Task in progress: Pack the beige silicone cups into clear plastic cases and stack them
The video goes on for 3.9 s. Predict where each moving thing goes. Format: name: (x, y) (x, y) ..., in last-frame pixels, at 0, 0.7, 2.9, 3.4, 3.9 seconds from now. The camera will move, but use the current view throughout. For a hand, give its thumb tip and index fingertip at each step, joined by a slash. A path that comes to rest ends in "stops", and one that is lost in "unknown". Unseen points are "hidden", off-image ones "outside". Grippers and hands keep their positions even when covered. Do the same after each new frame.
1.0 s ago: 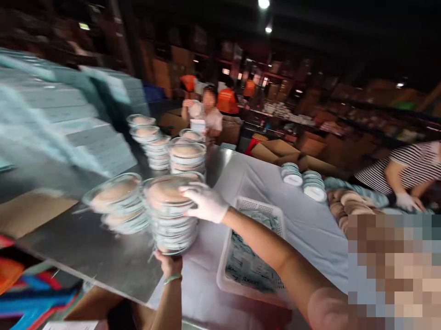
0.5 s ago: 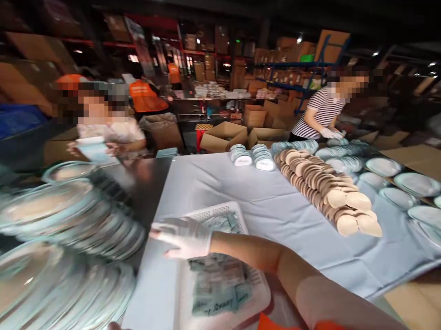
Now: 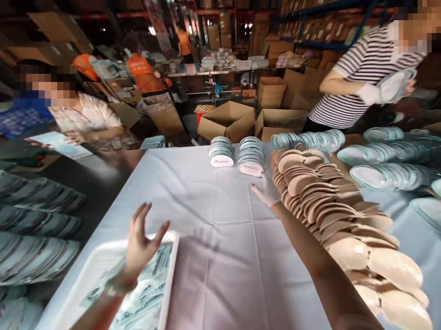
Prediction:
stack of empty clear plastic cases: (221, 152) (219, 151) (223, 268) stops
stack of empty clear plastic cases: (251, 157) (251, 156) outside stops
left hand: (164, 221)/(150, 202) (227, 144)/(218, 138) outside outside outside
right hand: (250, 184)/(257, 171) (242, 146)/(250, 138) unknown

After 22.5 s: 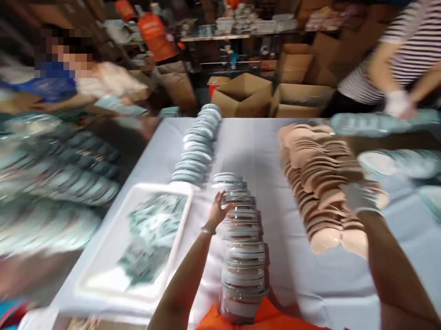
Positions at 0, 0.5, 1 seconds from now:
pair of beige silicone cups: (341, 195) (301, 193) (261, 191)
left hand: (234, 203)/(229, 191) (142, 204)/(138, 210) (222, 214)/(219, 218)

